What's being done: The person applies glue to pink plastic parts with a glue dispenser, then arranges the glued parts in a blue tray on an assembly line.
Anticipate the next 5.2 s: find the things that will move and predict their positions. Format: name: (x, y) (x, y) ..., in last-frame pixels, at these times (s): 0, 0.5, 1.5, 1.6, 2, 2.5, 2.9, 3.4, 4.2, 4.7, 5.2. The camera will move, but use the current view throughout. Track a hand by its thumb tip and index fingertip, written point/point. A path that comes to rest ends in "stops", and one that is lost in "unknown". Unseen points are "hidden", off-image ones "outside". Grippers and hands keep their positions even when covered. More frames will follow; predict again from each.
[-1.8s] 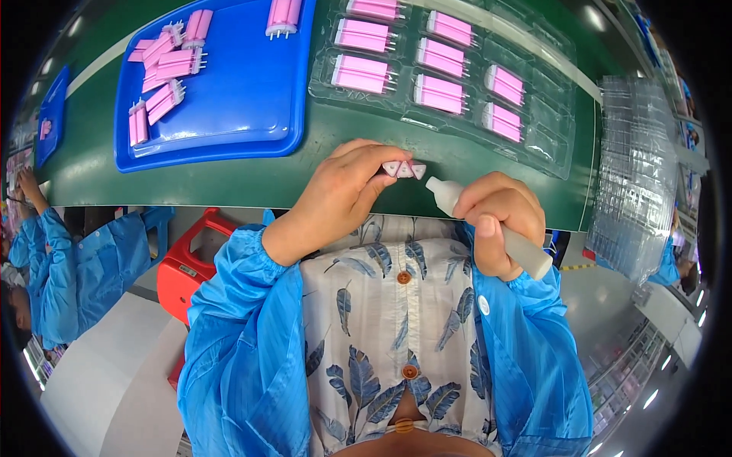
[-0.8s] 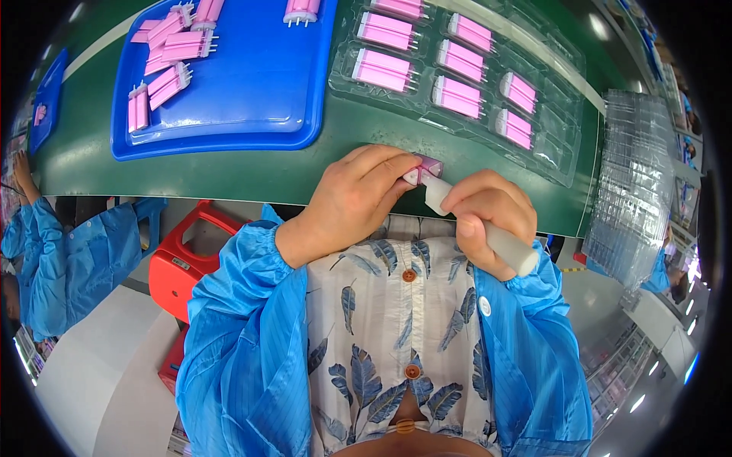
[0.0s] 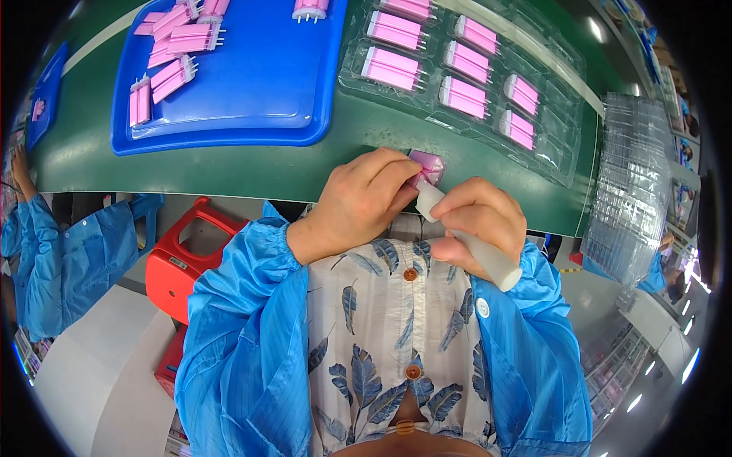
white glue dispenser: (467, 233) (513, 244) (488, 242) (501, 237) (506, 230) (497, 206) (493, 228) (485, 218) (472, 226) (527, 236) (524, 225)
bunch of pink plastic parts: (424, 168) (498, 21) (479, 9) stops
bunch of pink plastic parts: (311, 7) (311, 7) (328, 86) (408, 154) (422, 168) (420, 165) (428, 168) (431, 168) (425, 164) (464, 65) outside
left hand: (408, 192)/(418, 166) (488, 35)/(506, 16) (371, 104)/(368, 76) (426, 170)/(438, 131) (423, 174)/(427, 157) (420, 178)/(426, 154) (414, 183)/(428, 159) (417, 182)/(431, 157) (411, 177)/(429, 142) (507, 2)/outside outside
right hand: (413, 261)/(443, 222) (473, 272)/(495, 233) (446, 251)/(483, 234) (460, 244)/(489, 221) (485, 216)/(495, 221) (472, 190)/(482, 193) (463, 216)/(475, 221) (453, 200)/(467, 205) (442, 216)/(454, 213) (509, 229)/(514, 224) (514, 216)/(512, 215)

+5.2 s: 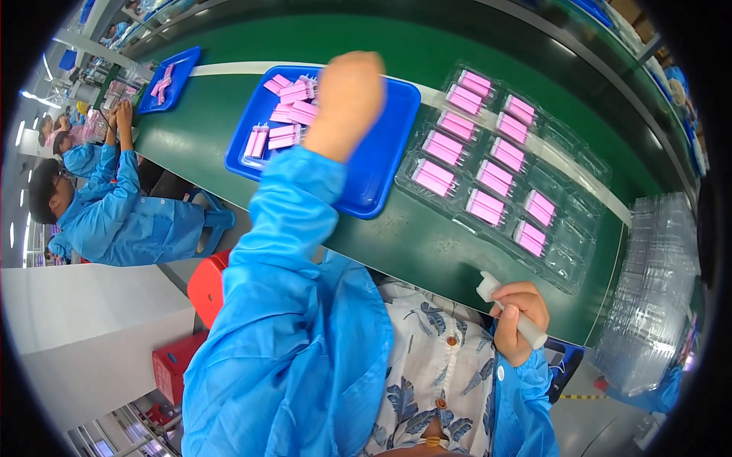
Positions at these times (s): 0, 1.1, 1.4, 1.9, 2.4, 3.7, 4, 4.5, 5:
white glue dispenser: (511, 312) (486, 300) (480, 292) (474, 302) (465, 315) (507, 319) (458, 305) (512, 316) (505, 309)
bunch of pink plastic parts: hidden (446, 256) (443, 256) (448, 258) (445, 255) (550, 179) stops
bunch of pink plastic parts: (304, 112) (304, 112) (304, 112) (304, 112) (304, 112) hidden (352, 133) (476, 262) (470, 261)
left hand: (368, 74)/(371, 66) (444, 267)/(450, 251) (441, 266)/(450, 250) (436, 268)/(445, 251) (436, 272)/(438, 256) (371, 143)/(383, 120) (332, 139)/(339, 124) (458, 269)/(474, 255) (453, 274)/(467, 257)
right hand: (502, 303)/(503, 303) (469, 287)/(477, 293) (465, 279)/(472, 283) (458, 287)/(465, 293) (448, 303)/(452, 303) (490, 308)/(497, 306) (443, 294)/(453, 294) (502, 298)/(505, 308) (490, 295)/(497, 303)

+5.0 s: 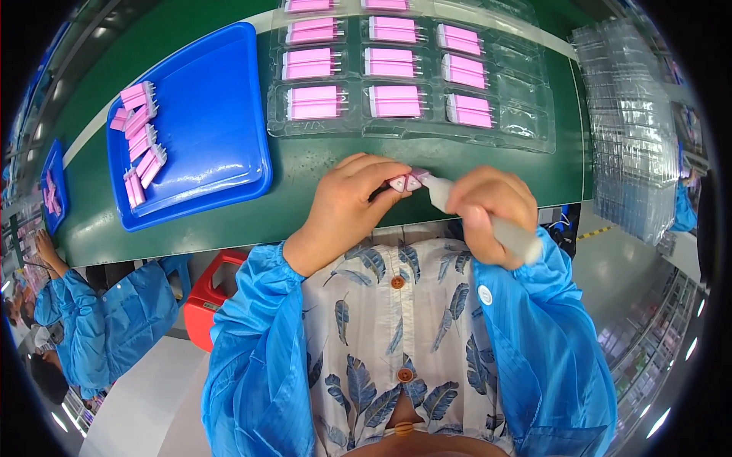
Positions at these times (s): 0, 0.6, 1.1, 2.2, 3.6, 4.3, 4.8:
white glue dispenser: (483, 217) (466, 223) (450, 239) (540, 218) (517, 234) (487, 208) (478, 221)
bunch of pink plastic parts: (408, 181) (412, 178) (410, 174) hidden (460, 13) stops
bunch of pink plastic parts: (137, 121) (137, 121) (137, 121) (137, 121) (430, 178) (415, 173) (424, 177)
left hand: (401, 193)/(407, 168) (399, 196)/(404, 173) (397, 201)/(399, 179) (377, 11)/outside (427, 186)/(432, 167) (413, 190)/(424, 164) (413, 191)/(425, 168)
right hand: (457, 208)/(470, 214) (431, 212)/(448, 215) (425, 234)/(432, 228) (540, 212)/(526, 211) (497, 223)/(504, 227) (460, 200)/(471, 204) (448, 208)/(459, 214)

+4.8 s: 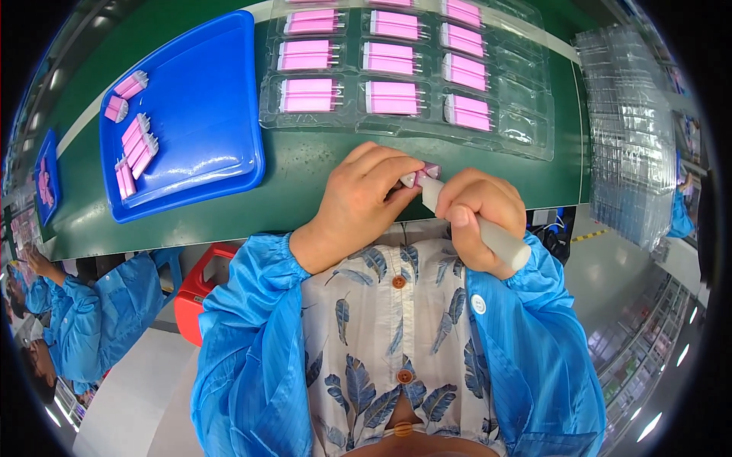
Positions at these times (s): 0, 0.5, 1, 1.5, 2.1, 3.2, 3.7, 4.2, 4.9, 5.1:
white glue dispenser: (475, 222) (463, 242) (504, 240) (512, 235) (465, 230) (480, 227) (481, 210) (471, 227) (524, 225) (508, 222)
bunch of pink plastic parts: (420, 175) (419, 173) (441, 154) outside outside stops
bunch of pink plastic parts: (142, 154) (142, 154) (142, 154) (142, 154) hidden (441, 202) (435, 191) (423, 185) (438, 187) (430, 186)
left hand: (409, 189)/(422, 165) (405, 196)/(410, 175) (424, 172)/(451, 131) (456, 12)/outside (135, 170)/(130, 145) (414, 206)/(416, 195) (405, 204)/(417, 178) (397, 190)/(406, 170) (429, 192)/(433, 171) (422, 194)/(425, 175)
right hand: (445, 207)/(456, 214) (431, 232)/(446, 236) (467, 246)/(483, 236) (496, 225)/(509, 227) (438, 225)/(446, 226) (458, 214)/(472, 220) (461, 194)/(474, 203) (456, 213)/(472, 223) (510, 207)/(506, 220) (491, 206)/(495, 217)

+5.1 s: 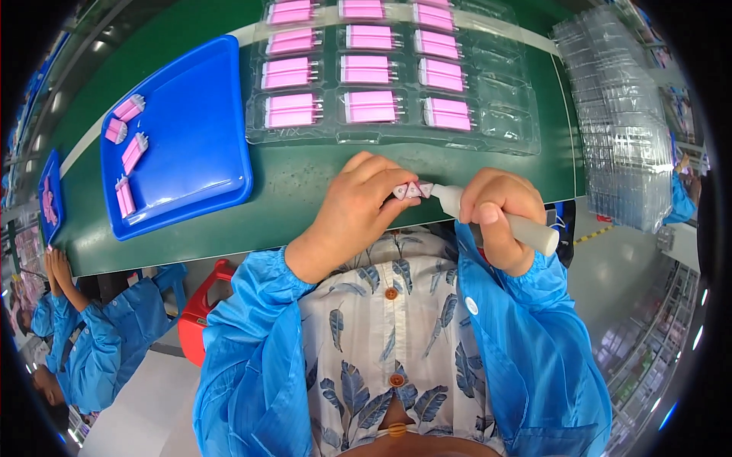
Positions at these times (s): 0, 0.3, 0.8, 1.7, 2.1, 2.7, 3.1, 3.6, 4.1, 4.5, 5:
white glue dispenser: (495, 218) (489, 225) (482, 252) (449, 262) (458, 250) (521, 263) (476, 272) (477, 269) (498, 239) (482, 218) (482, 238)
bunch of pink plastic parts: (413, 190) (412, 192) (416, 193) (406, 192) (417, 191) (477, 145) (507, 121) stops
bunch of pink plastic parts: (135, 152) (135, 152) (135, 152) (135, 152) (135, 152) (135, 152) (143, 138) (395, 180) (424, 192) stops
left hand: (410, 201)/(411, 182) (410, 206)/(414, 182) (408, 210)/(410, 188) (399, 216)/(396, 195) (403, 205)/(418, 170) (534, 160)/(524, 117) (140, 150)/(129, 133) (389, 198)/(394, 172) (414, 200)/(430, 181) (412, 196)/(425, 173) (410, 203)/(420, 178)
right hand: (475, 204)/(481, 215) (463, 214)/(476, 219) (459, 256)/(467, 247) (416, 267)/(434, 253) (428, 249)/(437, 240) (535, 278)/(518, 255) (467, 295)/(465, 266) (458, 279)/(462, 261) (486, 240)/(484, 235) (453, 207)/(465, 212) (455, 227)/(464, 229)

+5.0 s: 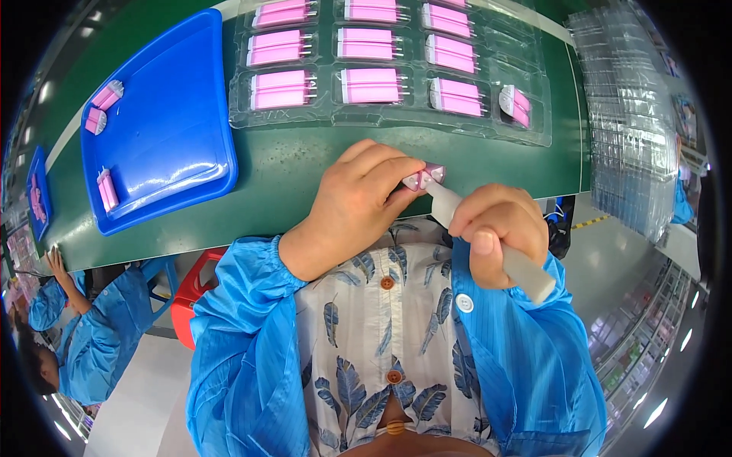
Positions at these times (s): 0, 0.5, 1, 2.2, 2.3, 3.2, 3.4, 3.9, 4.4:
white glue dispenser: (491, 241) (475, 263) (465, 242) (522, 251) (508, 256) (496, 248) (508, 243) (495, 227) (491, 213)
bunch of pink plastic parts: (423, 177) (419, 178) (422, 174) (516, 75) stops
bunch of pink plastic parts: (108, 95) (108, 95) (108, 95) (108, 95) (108, 95) (386, 176) (412, 180) (425, 181) (414, 176)
left hand: (410, 192)/(422, 165) (409, 196)/(415, 173) (405, 197)/(411, 171) (326, 29)/outside (138, 60)/(133, 28) (404, 210)/(398, 166) (424, 192)/(420, 168) (413, 192)/(421, 167) (406, 188)/(416, 159)
right hand: (463, 229)/(470, 229) (435, 257)/(458, 252) (424, 237)/(440, 229) (525, 255)/(514, 243) (503, 261)/(498, 246) (473, 248)/(482, 238) (487, 236)/(492, 232) (478, 230)/(477, 224) (457, 193)/(474, 206)

